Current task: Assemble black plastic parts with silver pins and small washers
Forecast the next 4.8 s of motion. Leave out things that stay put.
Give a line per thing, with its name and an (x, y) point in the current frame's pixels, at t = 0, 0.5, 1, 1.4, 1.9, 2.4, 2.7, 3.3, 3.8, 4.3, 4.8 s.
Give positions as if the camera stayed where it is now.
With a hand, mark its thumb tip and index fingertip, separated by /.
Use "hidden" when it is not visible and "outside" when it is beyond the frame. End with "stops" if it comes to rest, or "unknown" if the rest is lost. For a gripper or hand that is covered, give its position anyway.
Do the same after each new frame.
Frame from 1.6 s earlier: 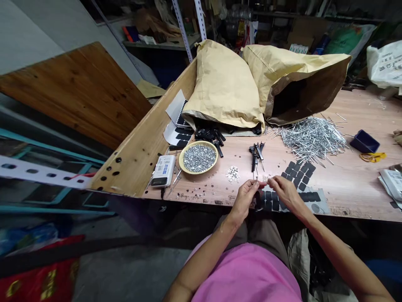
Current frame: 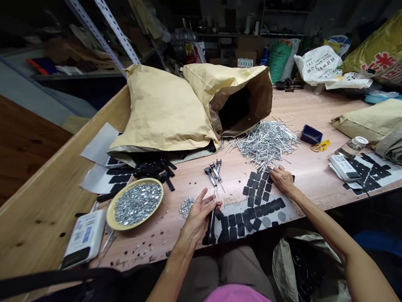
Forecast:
black plastic part with silver pin: (283, 175) (276, 194) (275, 200) (283, 179) (274, 201) (287, 199) (304, 248) hidden hidden hidden hidden
black plastic part with silver pin: (211, 226) (213, 240) (213, 248) (211, 256) (209, 259) (208, 262) (200, 262) (159, 278) (154, 267) (165, 242) (174, 220)
left hand: (217, 201)/(210, 189) (221, 206)/(221, 204) (224, 207)/(223, 209) (223, 211)/(221, 214) (220, 211)/(218, 214) (219, 216)/(218, 217) (212, 216)/(213, 215) (174, 229)/(187, 219) (169, 217)/(183, 211) (178, 211)/(189, 207) (184, 214)/(195, 205)
right hand: (270, 173)/(271, 177) (265, 189)/(264, 194) (261, 196)/(261, 200) (265, 182)/(266, 190) (262, 199)/(261, 203) (270, 204)/(271, 208) (302, 246)/(300, 245) (193, 196)/(194, 196) (193, 193)/(196, 194) (189, 197)/(191, 194) (187, 206)/(195, 200)

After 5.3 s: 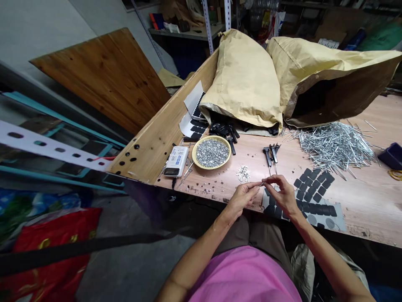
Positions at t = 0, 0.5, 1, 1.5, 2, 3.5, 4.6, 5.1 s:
black plastic part with silver pin: (258, 185) (264, 193) (266, 192) (267, 191) (271, 193) (349, 197) (339, 204) (339, 199)
left hand: (264, 187)/(264, 182) (270, 195)/(271, 194) (265, 195)/(271, 192) (265, 193)/(272, 190) (269, 195)/(275, 194) (280, 193)/(273, 184) (269, 196)/(263, 187) (268, 197)/(264, 186)
right hand: (265, 183)/(266, 181) (272, 191)/(272, 187) (273, 190)/(269, 188) (271, 189)/(269, 191) (277, 192)/(272, 194) (336, 186)/(332, 189) (328, 195)/(321, 199) (327, 192)/(323, 193)

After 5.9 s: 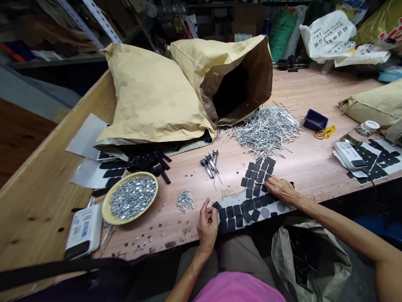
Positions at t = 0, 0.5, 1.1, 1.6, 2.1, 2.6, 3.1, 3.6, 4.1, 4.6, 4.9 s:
black plastic part with silver pin: (280, 185) (280, 186) (301, 231) hidden hidden hidden hidden hidden hidden hidden hidden
black plastic part with silver pin: (207, 168) (207, 168) (207, 168) (195, 169) (178, 229) (166, 227) (178, 210) (204, 219) hidden hidden hidden
left hand: (213, 211)/(208, 200) (213, 211)/(208, 199) (209, 172)/(207, 174) (196, 178)/(203, 181) (188, 219)/(196, 213) (166, 216)/(178, 214) (174, 210)/(186, 199) (199, 229)/(212, 212) (241, 276)/(240, 243) (232, 279)/(227, 258) (231, 292)/(229, 259)
right hand: (267, 186)/(268, 189) (265, 185)/(267, 188) (303, 237)/(301, 229) (212, 194)/(213, 191) (189, 213)/(195, 216) (186, 185)/(187, 187) (175, 200)/(185, 194) (208, 217)/(206, 215) (240, 241)/(237, 233) (229, 253)/(223, 243) (228, 257)/(224, 250)

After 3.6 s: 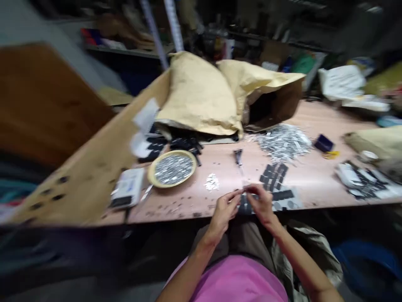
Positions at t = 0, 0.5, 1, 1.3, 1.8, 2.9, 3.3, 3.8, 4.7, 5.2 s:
black plastic part with silver pin: (239, 195) hidden hidden hidden (254, 216) (241, 203) (243, 210) (248, 206) (251, 201) (250, 200)
left hand: (243, 195)/(242, 192) (273, 232)/(263, 219) (269, 230)/(255, 225) (269, 237)/(257, 226) (260, 217)/(258, 221) (244, 202)/(248, 204) (249, 209)/(253, 217) (253, 206)/(255, 209) (253, 203)/(257, 204) (251, 202)/(255, 201)
right hand: (244, 192)/(242, 191) (263, 217)/(259, 212) (259, 221)/(252, 215) (259, 222)/(255, 217) (258, 214)/(253, 214) (246, 200)/(244, 202) (253, 206)/(247, 206) (255, 205)/(249, 206) (256, 199)/(251, 199) (254, 200)/(249, 199)

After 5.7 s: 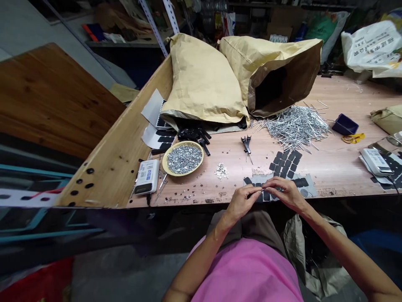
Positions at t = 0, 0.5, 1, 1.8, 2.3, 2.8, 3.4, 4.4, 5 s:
black plastic part with silver pin: (260, 190) (261, 191) (264, 190) (258, 190) (262, 191) (317, 164) (310, 173) (322, 224) hidden
black plastic part with silver pin: (246, 145) (246, 145) (246, 145) (246, 145) (246, 145) (246, 145) (246, 145) (247, 146) (222, 154)
left hand: (262, 191)/(266, 190) (264, 192)/(268, 194) (263, 193)/(266, 193) (262, 181)/(263, 182) (268, 175)/(267, 175) (251, 181)/(247, 174) (241, 187)/(234, 180) (249, 160)/(255, 157) (229, 144)/(232, 142)
right hand: (266, 188)/(261, 189) (268, 191)/(261, 191) (269, 191)/(264, 192) (265, 185)/(261, 190) (268, 184)/(262, 188) (304, 159)/(302, 161) (299, 169)/(295, 172) (322, 220)/(323, 221) (244, 167)/(240, 170)

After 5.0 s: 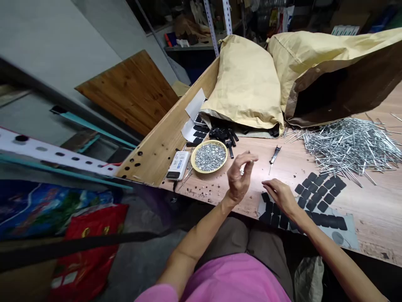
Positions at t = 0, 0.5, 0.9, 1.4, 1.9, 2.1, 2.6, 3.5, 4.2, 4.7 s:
black plastic part with silver pin: (242, 168) (227, 194) (236, 189) (244, 191) (250, 201) (251, 202) (255, 200) (261, 209) (267, 206) (269, 205)
left hand: (251, 162)/(255, 159) (234, 189)/(238, 188) (239, 189)/(246, 185) (245, 192)/(252, 187) (252, 203)/(259, 200) (253, 204)/(260, 203) (255, 203)/(262, 204) (265, 211)/(270, 212) (270, 209)/(275, 207) (272, 208)/(277, 205)
right hand: (264, 185)/(259, 185) (246, 181)/(245, 183) (242, 183)/(245, 183) (250, 191)/(245, 193) (254, 199)/(253, 199) (256, 201)/(254, 200) (260, 199)/(259, 201) (269, 210)/(265, 208) (275, 203)/(269, 204) (277, 207)/(270, 202)

